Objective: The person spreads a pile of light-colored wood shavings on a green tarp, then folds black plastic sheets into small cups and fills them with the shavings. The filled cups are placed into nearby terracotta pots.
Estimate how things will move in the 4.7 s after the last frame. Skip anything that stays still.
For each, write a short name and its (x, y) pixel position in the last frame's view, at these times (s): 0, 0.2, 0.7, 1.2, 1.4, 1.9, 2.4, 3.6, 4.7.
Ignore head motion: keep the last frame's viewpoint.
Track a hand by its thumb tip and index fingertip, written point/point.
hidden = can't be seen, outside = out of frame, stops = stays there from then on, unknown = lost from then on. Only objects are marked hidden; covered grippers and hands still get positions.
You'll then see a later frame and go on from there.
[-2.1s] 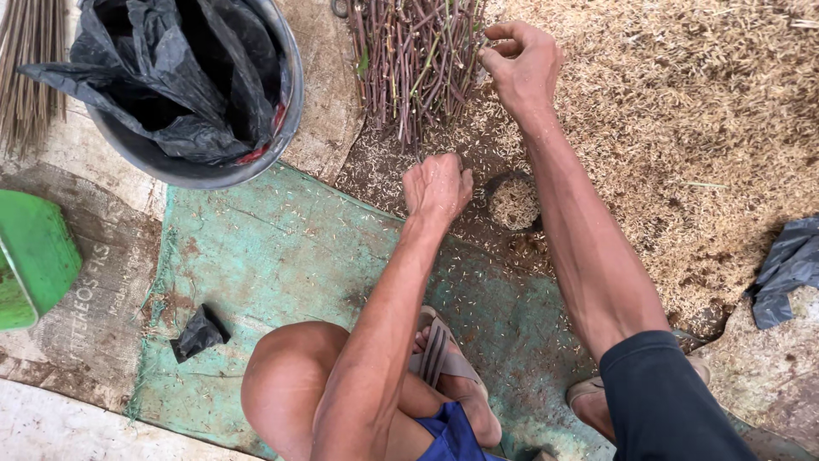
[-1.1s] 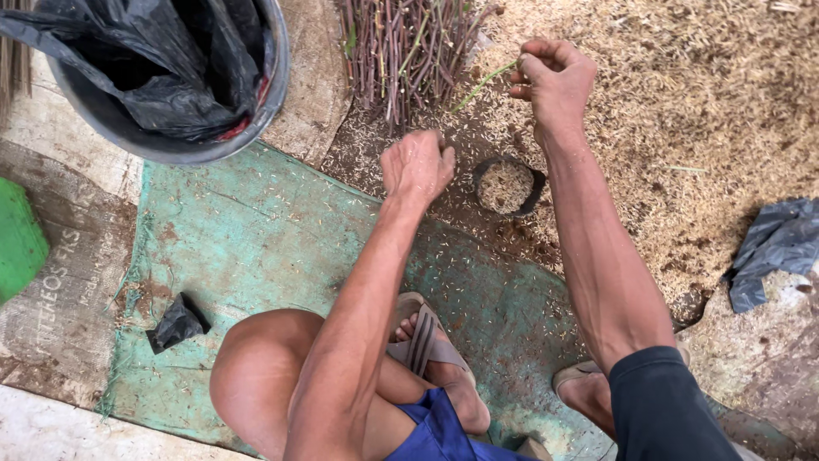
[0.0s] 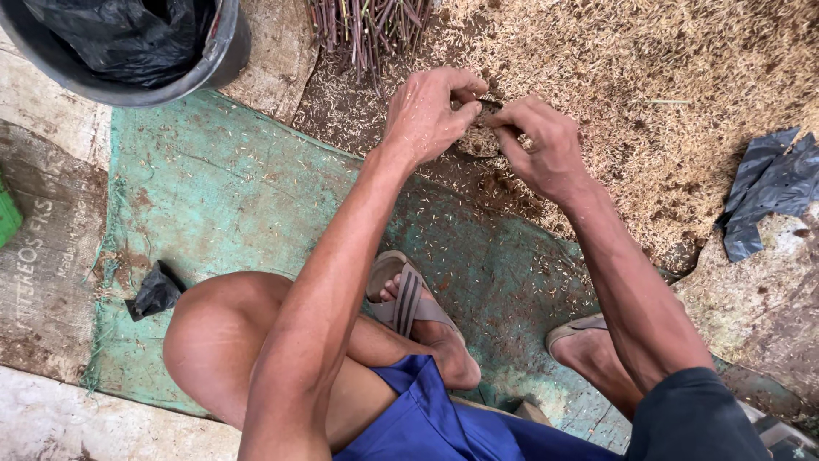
left hand: (471, 105)/(480, 88) (468, 113)/(481, 98) (468, 135)/(481, 122) (448, 130)/(431, 133) (438, 124)/(428, 137) (446, 127)/(461, 100) (464, 124)/(477, 116) (462, 132)/(474, 121) (441, 117)/(435, 129)
right hand: (500, 125)/(496, 124) (499, 120)/(492, 121) (541, 95)/(537, 78) (524, 122)/(535, 111) (514, 128)/(511, 124) (519, 135)/(537, 103) (595, 107)/(577, 106) (482, 118)/(476, 88) (509, 118)/(501, 126)

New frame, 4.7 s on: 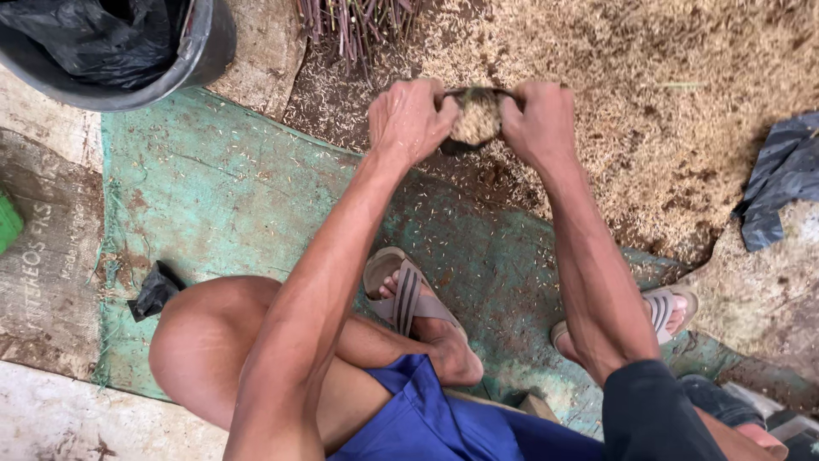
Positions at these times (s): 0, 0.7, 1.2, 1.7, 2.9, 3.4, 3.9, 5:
black plastic planting bag filled with husks: (475, 119) (462, 125) (463, 122) (463, 122) (457, 123) (460, 126) (458, 125) (459, 112)
left hand: (439, 106)/(433, 119) (438, 109)/(424, 115) (413, 65)/(406, 63) (398, 152)/(394, 145) (468, 150)/(472, 138) (460, 150)/(458, 130) (433, 128)/(424, 133) (442, 97)/(437, 87)
right hand: (511, 104)/(502, 113) (645, 47)/outside (620, 82)/(629, 36) (722, 11)/(714, 5) (562, 21)/(515, 35) (508, 80)/(485, 72) (492, 118)/(490, 106) (488, 103)/(463, 94)

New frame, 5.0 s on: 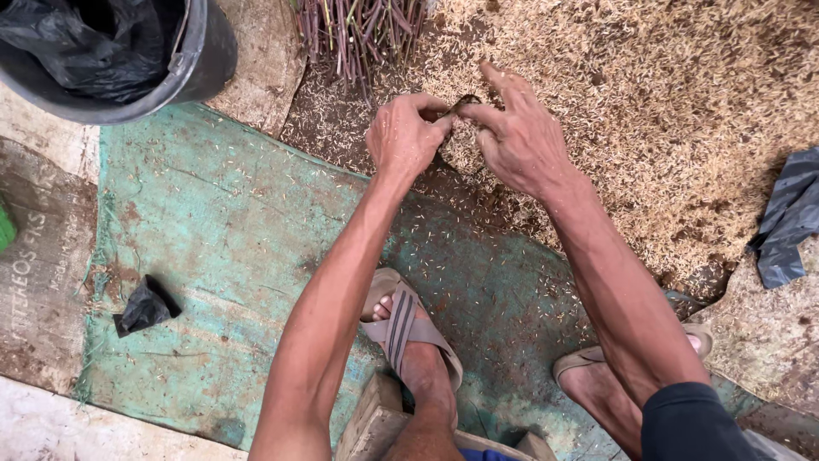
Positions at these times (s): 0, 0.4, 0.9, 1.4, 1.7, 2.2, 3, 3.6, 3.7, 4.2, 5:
black plastic planting bag filled with husks: (461, 134) (463, 133) (467, 135) (462, 138) (465, 138) (466, 140) (402, 78) (379, 54) (385, 57) (408, 69) (464, 101)
green stem cutting: hidden hidden hidden hidden hidden hidden (381, 57) (328, 28) (335, 28) (374, 56) (459, 96)
left hand: (444, 119)/(439, 109) (441, 111)/(437, 106) (456, 153)/(452, 137) (449, 146)/(453, 135) (452, 138)/(456, 127) (447, 155)/(436, 129) (354, 84)/(371, 118) (328, 56)/(348, 93) (329, 60)/(357, 91) (365, 87)/(385, 107) (431, 108)/(425, 121)
right hand: (490, 127)/(466, 117) (488, 118)/(472, 115) (470, 150)/(478, 131) (476, 132)/(480, 130) (468, 140)/(474, 132) (473, 155)/(488, 130) (509, 131)/(516, 93) (391, 147)/(393, 112) (397, 139)/(394, 113) (477, 84)/(470, 75) (716, 15)/(723, 9)

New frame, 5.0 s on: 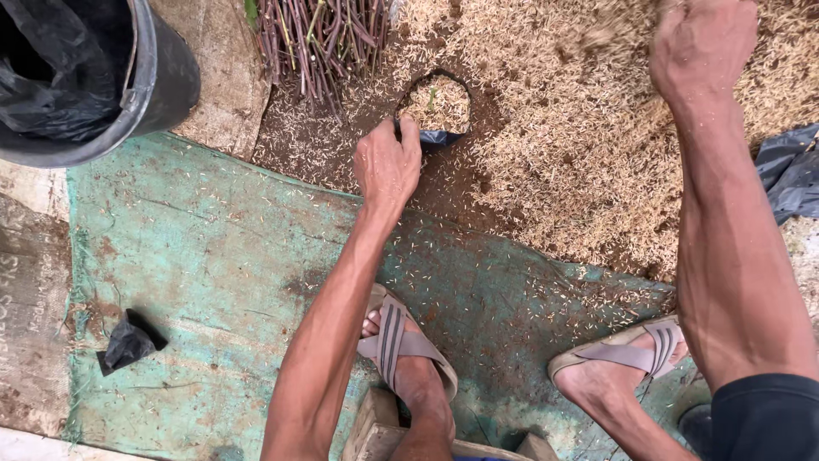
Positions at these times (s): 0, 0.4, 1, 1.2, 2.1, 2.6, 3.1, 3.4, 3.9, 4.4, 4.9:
black plastic planting bag filled with husks: (435, 108) (436, 111) (434, 116) (433, 116) (426, 116) (432, 117) (434, 121) (440, 120) (440, 121) (447, 120) (438, 117)
left hand: (403, 117)/(399, 130) (406, 112)/(387, 107) (393, 124)/(384, 101) (398, 138)/(391, 112) (417, 158)/(420, 155) (404, 154)/(417, 152) (416, 142)/(410, 116) (415, 130)/(427, 116) (417, 129)/(426, 116) (426, 124)/(429, 107) (402, 108)/(402, 93)
right hand: (678, 5)/outside (524, 67)/(536, 79) (496, 95)/(506, 82) (504, 131)/(511, 104) (512, 85)/(488, 71) (456, 166)/(443, 148) (465, 126)/(464, 116) (462, 129)/(459, 124) (506, 92)/(514, 59) (504, 83)/(491, 70) (455, 82)/(442, 75)

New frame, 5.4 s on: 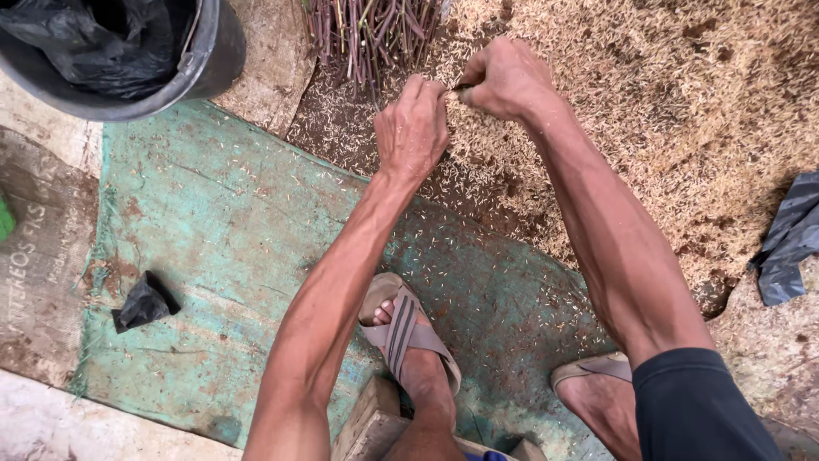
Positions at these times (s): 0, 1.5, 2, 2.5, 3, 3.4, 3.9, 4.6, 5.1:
left hand: (435, 94)/(437, 93) (437, 131)/(408, 107) (436, 132)/(417, 94) (448, 138)/(447, 110) (442, 127)/(448, 118) (437, 125)/(419, 118) (428, 118)/(430, 123) (445, 132)/(455, 118) (444, 122)/(453, 112)
right hand: (472, 96)/(467, 92) (511, 129)/(500, 126) (487, 157)/(475, 146) (488, 128)/(486, 115) (489, 112)/(482, 108) (502, 130)/(511, 106) (519, 120)/(505, 126) (482, 125)/(481, 118) (543, 105)/(536, 103)

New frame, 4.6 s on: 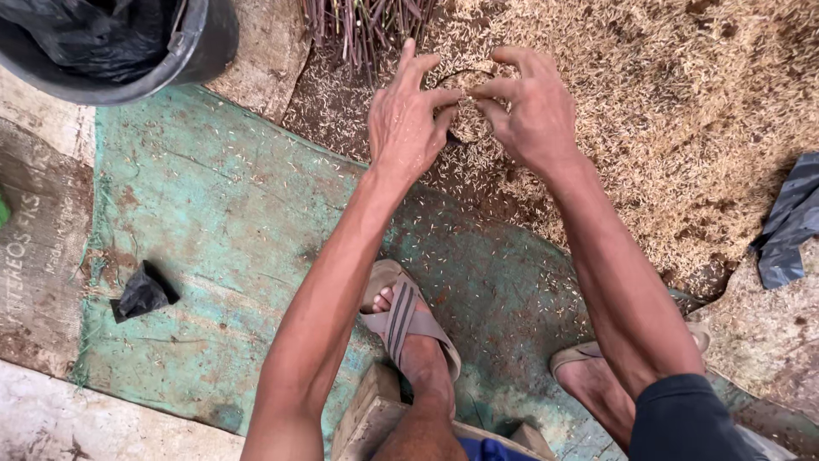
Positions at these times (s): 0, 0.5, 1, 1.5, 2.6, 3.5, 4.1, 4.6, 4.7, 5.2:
black plastic planting bag filled with husks: (466, 108) (472, 105) (462, 108) (470, 106) outside outside outside outside stops
flat folded black plastic bag: (779, 262) (779, 262) (779, 262) (779, 262) (779, 262) (779, 262) (779, 262) (791, 271) (786, 259) outside
left hand: (442, 117)/(453, 102) (442, 106)/(451, 95) (451, 120)/(457, 83) (445, 90)/(431, 102) outside outside outside (675, 300)/(676, 289) (655, 295)/(655, 282) (792, 258)/(794, 239)
right hand: (481, 109)/(480, 101) (543, 87)/(535, 86) (480, 110)/(473, 77) (482, 102)/(493, 126) outside outside outside (737, 262)/(785, 261) (735, 253)/(773, 252) outside

